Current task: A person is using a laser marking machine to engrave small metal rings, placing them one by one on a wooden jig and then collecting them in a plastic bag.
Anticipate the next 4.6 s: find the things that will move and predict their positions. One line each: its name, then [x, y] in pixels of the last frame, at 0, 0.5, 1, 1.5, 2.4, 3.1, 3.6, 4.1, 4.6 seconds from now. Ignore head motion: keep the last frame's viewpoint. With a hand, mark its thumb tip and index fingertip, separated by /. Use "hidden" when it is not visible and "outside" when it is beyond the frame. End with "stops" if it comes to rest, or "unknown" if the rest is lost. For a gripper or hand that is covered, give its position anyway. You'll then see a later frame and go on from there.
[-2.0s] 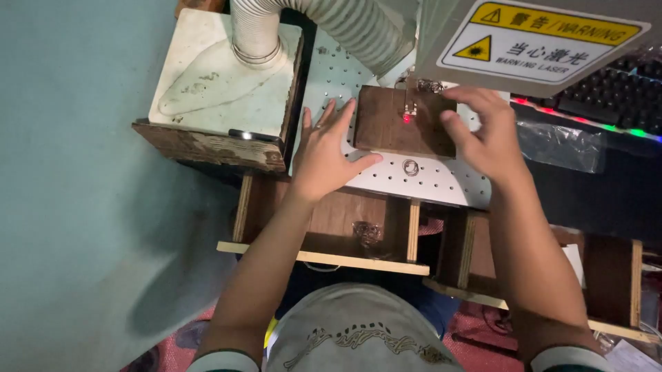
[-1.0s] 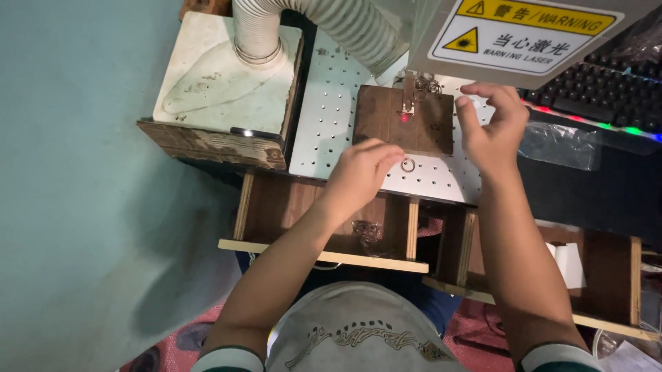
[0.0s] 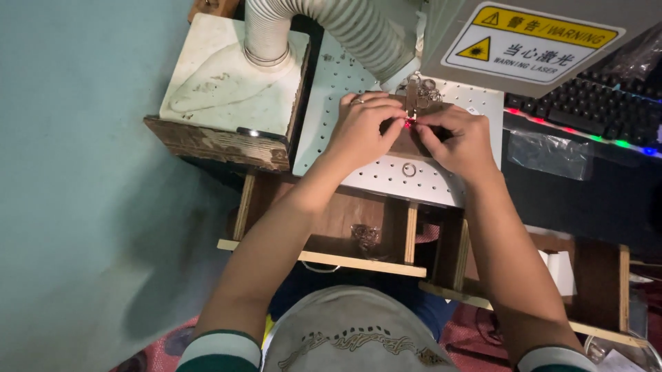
small metal ring: [409, 122] [409, 121] [409, 122] [408, 122] [408, 122] [408, 122] [408, 122] [408, 125] [444, 212]
left hand: [401, 122]/[405, 117] [400, 122]/[403, 117] [400, 122]/[403, 120] [389, 132]/[380, 106] [380, 157]/[362, 106] [380, 157]/[361, 105] [382, 160]/[360, 103] [390, 147]/[384, 127] [430, 214]/[439, 209]
right hand: [420, 124]/[417, 122] [419, 123]/[416, 118] [419, 121]/[416, 115] [432, 141]/[448, 112] [426, 165]/[442, 118] [425, 167]/[442, 117] [447, 123]/[453, 100] [415, 133]/[414, 131] [449, 212]/[476, 209]

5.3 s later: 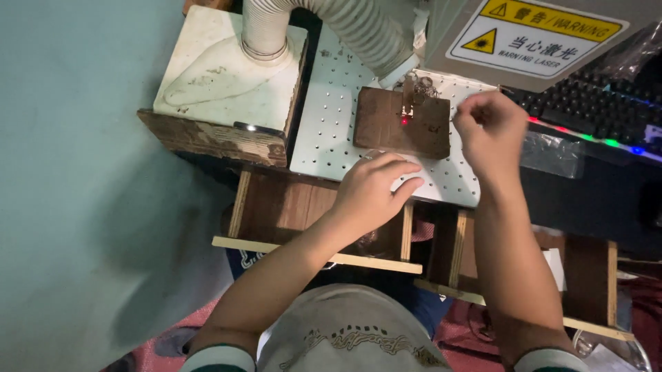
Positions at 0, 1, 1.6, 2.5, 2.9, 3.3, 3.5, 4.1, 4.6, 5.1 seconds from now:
small metal ring: hidden [408, 137] [419, 123] [409, 119] stops
left hand: [419, 178]/[418, 169] [400, 137]/[402, 136] [397, 135]/[401, 130] [395, 126]/[395, 118] [401, 120]/[402, 113] [399, 117]/[402, 111] [399, 115]/[400, 112] [399, 113]/[399, 99] [384, 148]/[359, 102] [394, 116]/[394, 110]
right hand: [461, 116]/[457, 109] [413, 143]/[417, 131] [424, 124]/[429, 119] [416, 122]/[415, 117] [420, 122]/[418, 114] [418, 116]/[417, 111] [417, 116]/[417, 111] [423, 115]/[428, 104] [432, 159]/[448, 109] [418, 116]/[409, 106]

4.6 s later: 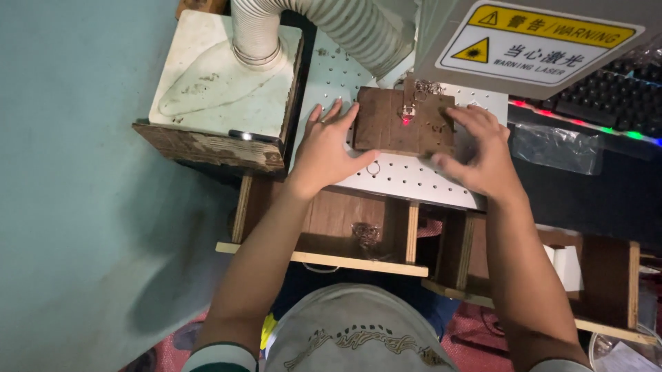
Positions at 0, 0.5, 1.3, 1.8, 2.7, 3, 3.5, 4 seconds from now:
left hand: [382, 154]/[356, 106] [392, 119]/[393, 113] [392, 120]/[392, 118] [390, 120]/[392, 118] [391, 120]/[391, 118] [391, 121]/[391, 119] [391, 121]/[393, 118] [396, 121]/[397, 116]
right hand: [432, 164]/[449, 110] [417, 118]/[408, 108] [413, 129]/[413, 117] [422, 122]/[423, 120] [423, 122]/[415, 119] [425, 123]/[417, 116] [422, 128]/[416, 126] [420, 124]/[411, 120]

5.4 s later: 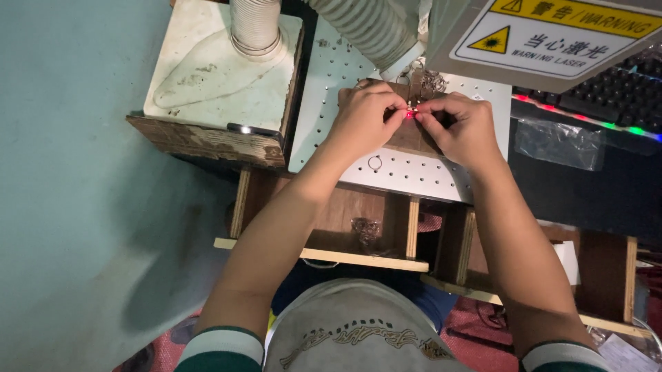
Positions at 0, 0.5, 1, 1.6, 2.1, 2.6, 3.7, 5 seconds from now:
left hand: [402, 113]/[403, 113] [403, 113]/[403, 110] [370, 122]/[370, 111] [383, 119]/[381, 115] [406, 114]/[405, 111] [402, 114]/[402, 116] [401, 114]/[398, 119] [403, 113]/[400, 121]
right hand: [422, 115]/[420, 111] [423, 115]/[421, 107] [445, 129]/[459, 100] [433, 113]/[429, 101] [422, 113]/[421, 106] [422, 113]/[420, 111] stops

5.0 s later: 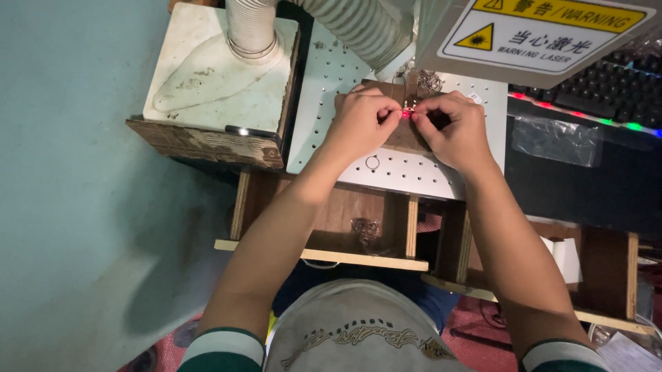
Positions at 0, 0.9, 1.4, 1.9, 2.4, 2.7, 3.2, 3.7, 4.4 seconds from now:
left hand: [399, 113]/[396, 120] [399, 113]/[401, 114] [397, 115]/[400, 113] [401, 111]/[401, 116] [376, 123]/[373, 103] [368, 150]/[356, 100] stops
right hand: [417, 114]/[416, 112] [418, 113]/[416, 111] [418, 112]/[417, 109] [418, 112]/[417, 108] [443, 125]/[459, 96] [432, 160]/[449, 112] stops

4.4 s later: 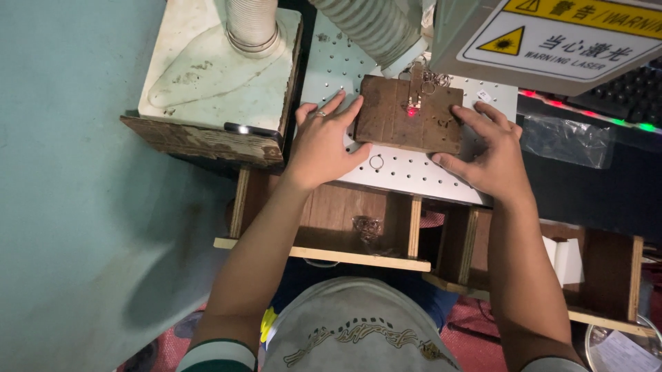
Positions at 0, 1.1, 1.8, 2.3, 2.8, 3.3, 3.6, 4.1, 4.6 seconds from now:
small metal ring: [376, 162] [378, 160] [400, 136] [413, 109] stops
left hand: [369, 148]/[360, 100] [378, 169]/[377, 168] [388, 135]/[397, 129] [397, 109]/[398, 105] [401, 110]/[404, 105] [403, 110]/[404, 108] [390, 132]/[369, 88] [377, 146]/[359, 97] [375, 147]/[359, 98]
right hand: [438, 162]/[455, 111] [415, 112]/[423, 105] [399, 138]/[403, 130] [426, 114]/[421, 108] [425, 109]/[424, 106] [422, 110]/[423, 105] [441, 143]/[470, 94] [431, 160]/[454, 103] [430, 161]/[454, 104]

